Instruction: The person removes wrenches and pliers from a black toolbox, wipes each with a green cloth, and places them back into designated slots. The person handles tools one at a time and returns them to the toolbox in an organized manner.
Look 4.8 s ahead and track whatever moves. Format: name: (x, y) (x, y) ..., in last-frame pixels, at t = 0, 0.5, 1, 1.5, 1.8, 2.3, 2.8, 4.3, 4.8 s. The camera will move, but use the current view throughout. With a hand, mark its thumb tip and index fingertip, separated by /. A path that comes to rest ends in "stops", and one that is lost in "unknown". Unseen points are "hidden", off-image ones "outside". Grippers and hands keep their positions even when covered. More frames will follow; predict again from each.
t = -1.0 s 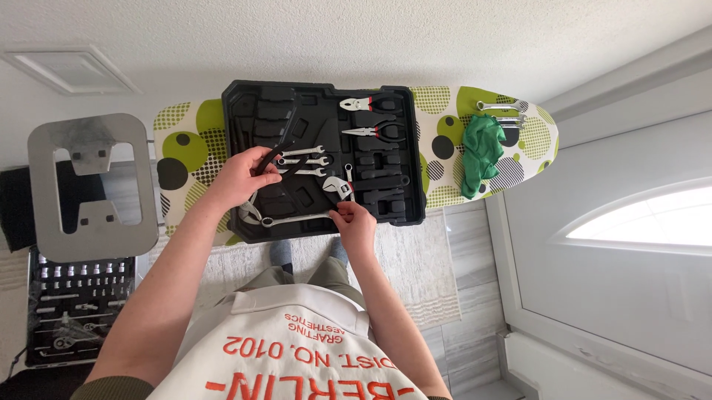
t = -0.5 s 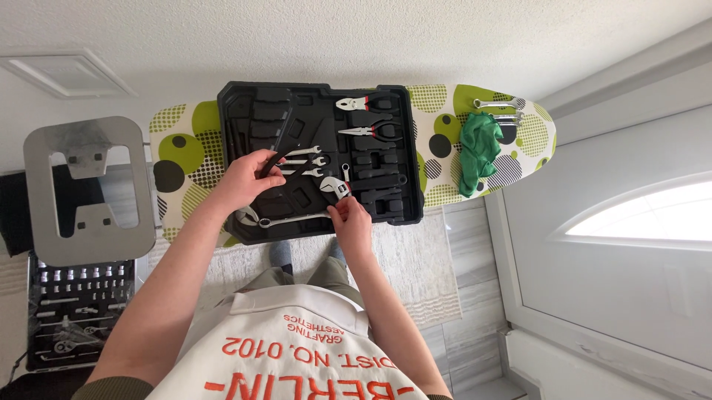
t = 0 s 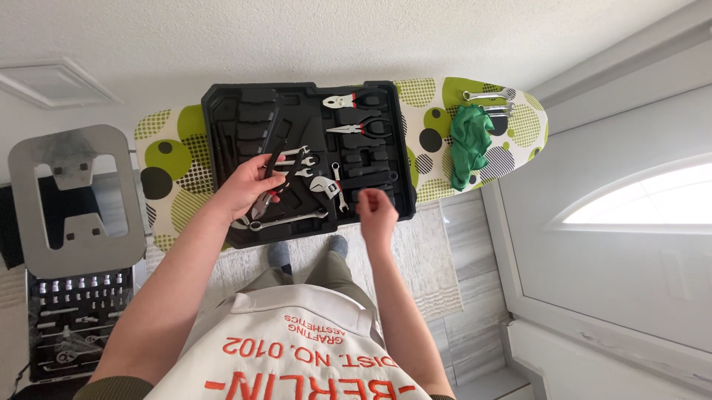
black and red handled cutting pliers: (276, 183) (297, 178) (351, 167) (357, 168) (355, 170) (359, 168) (354, 168) (349, 167) (348, 166)
left hand: (285, 181)/(284, 161) (296, 193)/(288, 151) (339, 181)/(348, 141) (335, 182)/(348, 150) (338, 182)/(349, 155) (357, 168)/(359, 163) (346, 183)/(350, 161) (328, 178)/(332, 167) (321, 176)/(320, 161)
right hand: (362, 196)/(363, 193) (391, 176)/(393, 171) (382, 165)/(381, 151) (368, 173)/(371, 163) (370, 172)/(374, 168) (374, 175)/(375, 171) (373, 175)/(379, 160) (377, 190)/(383, 176) (376, 166)/(379, 150)

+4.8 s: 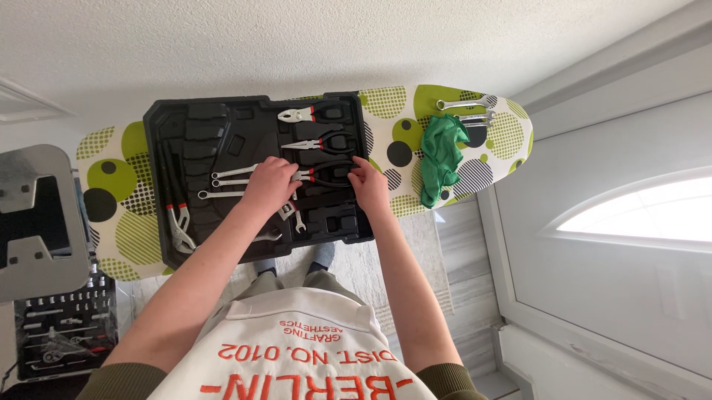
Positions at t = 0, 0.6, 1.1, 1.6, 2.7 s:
black and red handled cutting pliers: (324, 174) (329, 194) (333, 213) (336, 212) (344, 208)
left hand: (297, 185)/(296, 169) (301, 206)/(302, 198) (305, 225)/(305, 213) (310, 225)/(313, 211) (311, 214)/(316, 211)
right hand: (352, 174)/(355, 157) (359, 185)/(357, 177) (359, 210)/(358, 198) (360, 222)/(364, 197) (369, 218)/(369, 196)

